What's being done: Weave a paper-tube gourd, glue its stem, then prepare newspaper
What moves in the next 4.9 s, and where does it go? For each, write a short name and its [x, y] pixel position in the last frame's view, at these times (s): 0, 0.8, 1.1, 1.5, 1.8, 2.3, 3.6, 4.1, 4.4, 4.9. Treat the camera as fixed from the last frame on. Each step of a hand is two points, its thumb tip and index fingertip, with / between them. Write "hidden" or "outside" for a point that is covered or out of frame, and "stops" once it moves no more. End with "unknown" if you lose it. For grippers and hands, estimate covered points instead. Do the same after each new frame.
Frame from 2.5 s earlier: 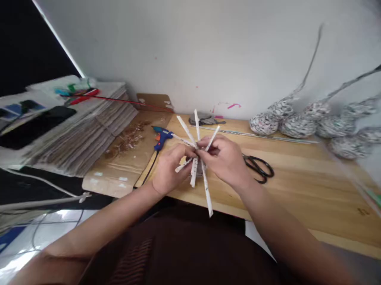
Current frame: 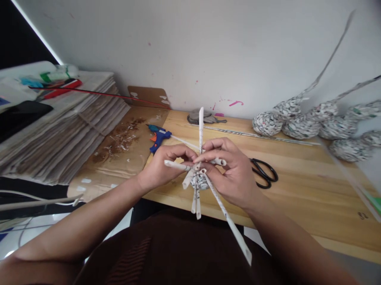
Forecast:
woven paper-tube gourd with loose spokes: [199, 176] [202, 176] [203, 174] [202, 170] [198, 168] [195, 168] [194, 166] [193, 165] [194, 163] [197, 151]
left hand: [200, 166]/[197, 165] [199, 171]/[202, 172] [199, 169]/[199, 169] [195, 163]/[190, 165] [193, 160]/[188, 159] [191, 155]/[187, 153] [193, 157]/[192, 157] [193, 156]/[192, 155] [193, 155]/[192, 154] [201, 139]/[198, 139]
right hand: [204, 163]/[195, 163] [200, 158]/[200, 153] [206, 155]/[209, 154] [202, 161]/[205, 162] [202, 155]/[201, 154] [209, 156]/[203, 141] [199, 153]/[202, 157] [196, 152]/[200, 153] [195, 151]/[200, 151] [207, 137]/[209, 138]

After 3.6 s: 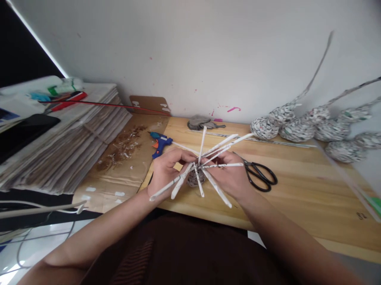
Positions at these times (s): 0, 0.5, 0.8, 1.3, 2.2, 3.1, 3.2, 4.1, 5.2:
woven paper-tube gourd with loose spokes: [196, 173] [195, 171] [196, 169] [199, 157] [195, 154] [191, 154] stops
black scissors: [256, 173] [256, 173] [256, 173] [256, 173] [256, 173] [277, 158] [239, 152] [222, 137] [215, 141]
left hand: [195, 164]/[194, 163] [194, 163]/[193, 162] [195, 161]/[194, 161] [202, 146]/[199, 146] [204, 143]/[203, 143] [202, 141]/[201, 143] [202, 142]/[201, 143] [203, 144]/[202, 144] [200, 151]/[202, 144]
right hand: [200, 160]/[203, 163] [197, 159]/[201, 160] [197, 158]/[201, 158] [208, 144]/[209, 145] [211, 147]/[210, 147] [261, 171]/[268, 172] [239, 160]/[255, 164] [237, 142]/[239, 137] [232, 148]/[244, 145]

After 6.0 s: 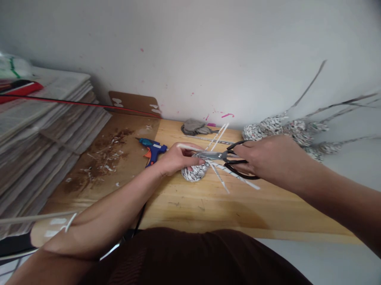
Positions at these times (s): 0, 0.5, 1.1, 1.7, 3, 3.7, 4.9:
woven paper-tube gourd with loose spokes: [195, 169] [195, 169] [184, 141] [189, 144] [200, 152] [195, 148] [196, 150]
black scissors: [227, 158] [271, 170] [262, 177] stops
short paper tube piece: hidden hidden [171, 168] [215, 187] [190, 182] [210, 162] [214, 148]
left hand: [206, 163]/[206, 154] [207, 165]/[207, 155] [178, 131]/[177, 122] [192, 141]/[191, 131] [200, 151]/[204, 143] [194, 141]/[199, 139] [196, 143]/[201, 141]
right hand: [236, 162]/[244, 158] [266, 171]/[271, 176] [215, 164]/[210, 164] [198, 192]/[196, 186] [198, 161]/[191, 151] [212, 166]/[210, 162] [209, 147]/[204, 146]

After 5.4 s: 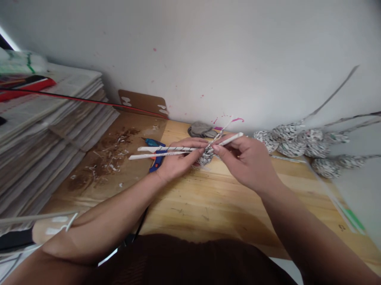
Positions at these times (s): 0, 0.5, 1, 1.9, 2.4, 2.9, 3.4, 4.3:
woven paper-tube gourd with loose spokes: [204, 156] [204, 156] [203, 158] [200, 160] [200, 161] [202, 158] [202, 159] [204, 164]
left hand: [205, 150]/[210, 147] [205, 148]/[209, 146] [206, 149]/[210, 147] [205, 147]/[208, 144] [206, 148]/[209, 145] [204, 147]/[208, 144] [204, 147]/[209, 146] [212, 163]/[207, 152]
right hand: [214, 148]/[212, 149] [212, 150]/[209, 151] [215, 149]/[212, 151] [209, 163]/[204, 154] [210, 163]/[206, 153] [206, 163]/[207, 150] [201, 162]/[204, 152] [210, 167]/[213, 168]

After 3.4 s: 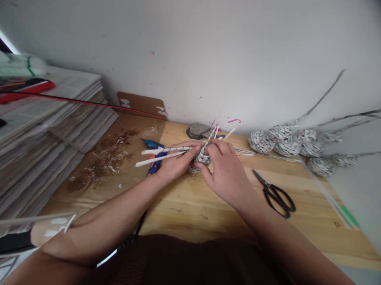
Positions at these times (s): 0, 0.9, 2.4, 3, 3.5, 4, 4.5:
woven paper-tube gourd with loose spokes: [200, 159] [202, 163] [204, 165] [204, 165] [200, 171] [200, 174] [205, 175]
left hand: [202, 146]/[206, 146] [210, 162]/[205, 152] [212, 162]/[210, 153] [205, 156]/[205, 152] [203, 180]/[196, 178] [205, 188]/[201, 180] [219, 191]/[204, 163]
right hand: [199, 162]/[202, 152] [208, 167]/[211, 168] [219, 156]/[215, 154] [216, 158]/[218, 160] [217, 172]/[215, 168] [224, 188]/[222, 182] [222, 168]/[222, 168]

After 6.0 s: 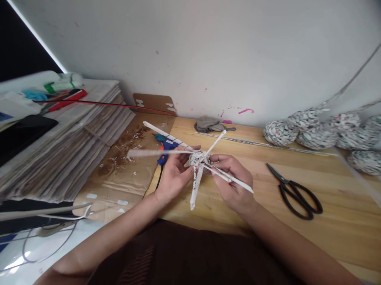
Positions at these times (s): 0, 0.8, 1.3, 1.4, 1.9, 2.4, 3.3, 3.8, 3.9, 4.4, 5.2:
woven paper-tube gourd with loose spokes: [197, 162] [202, 164] [202, 167] [203, 169] [202, 170] [200, 170] [199, 178] [201, 182] stops
left hand: [202, 166]/[195, 153] [199, 171]/[198, 162] [206, 181]/[201, 175] [208, 182]/[200, 175] [199, 182]/[199, 174] [194, 178]/[193, 176] [199, 173]/[201, 172] [200, 172]/[196, 175] [199, 171]/[196, 174] [201, 170]/[199, 168] [200, 169]/[200, 170]
right hand: [213, 171]/[212, 171] [220, 162]/[222, 165] [212, 167]/[208, 165] [212, 167]/[208, 166] [212, 168]/[211, 168] [207, 176]/[207, 175] [209, 175]/[209, 174] [209, 179]/[204, 175] [209, 177]/[205, 175] [208, 172]/[207, 176] [207, 176]/[205, 176]

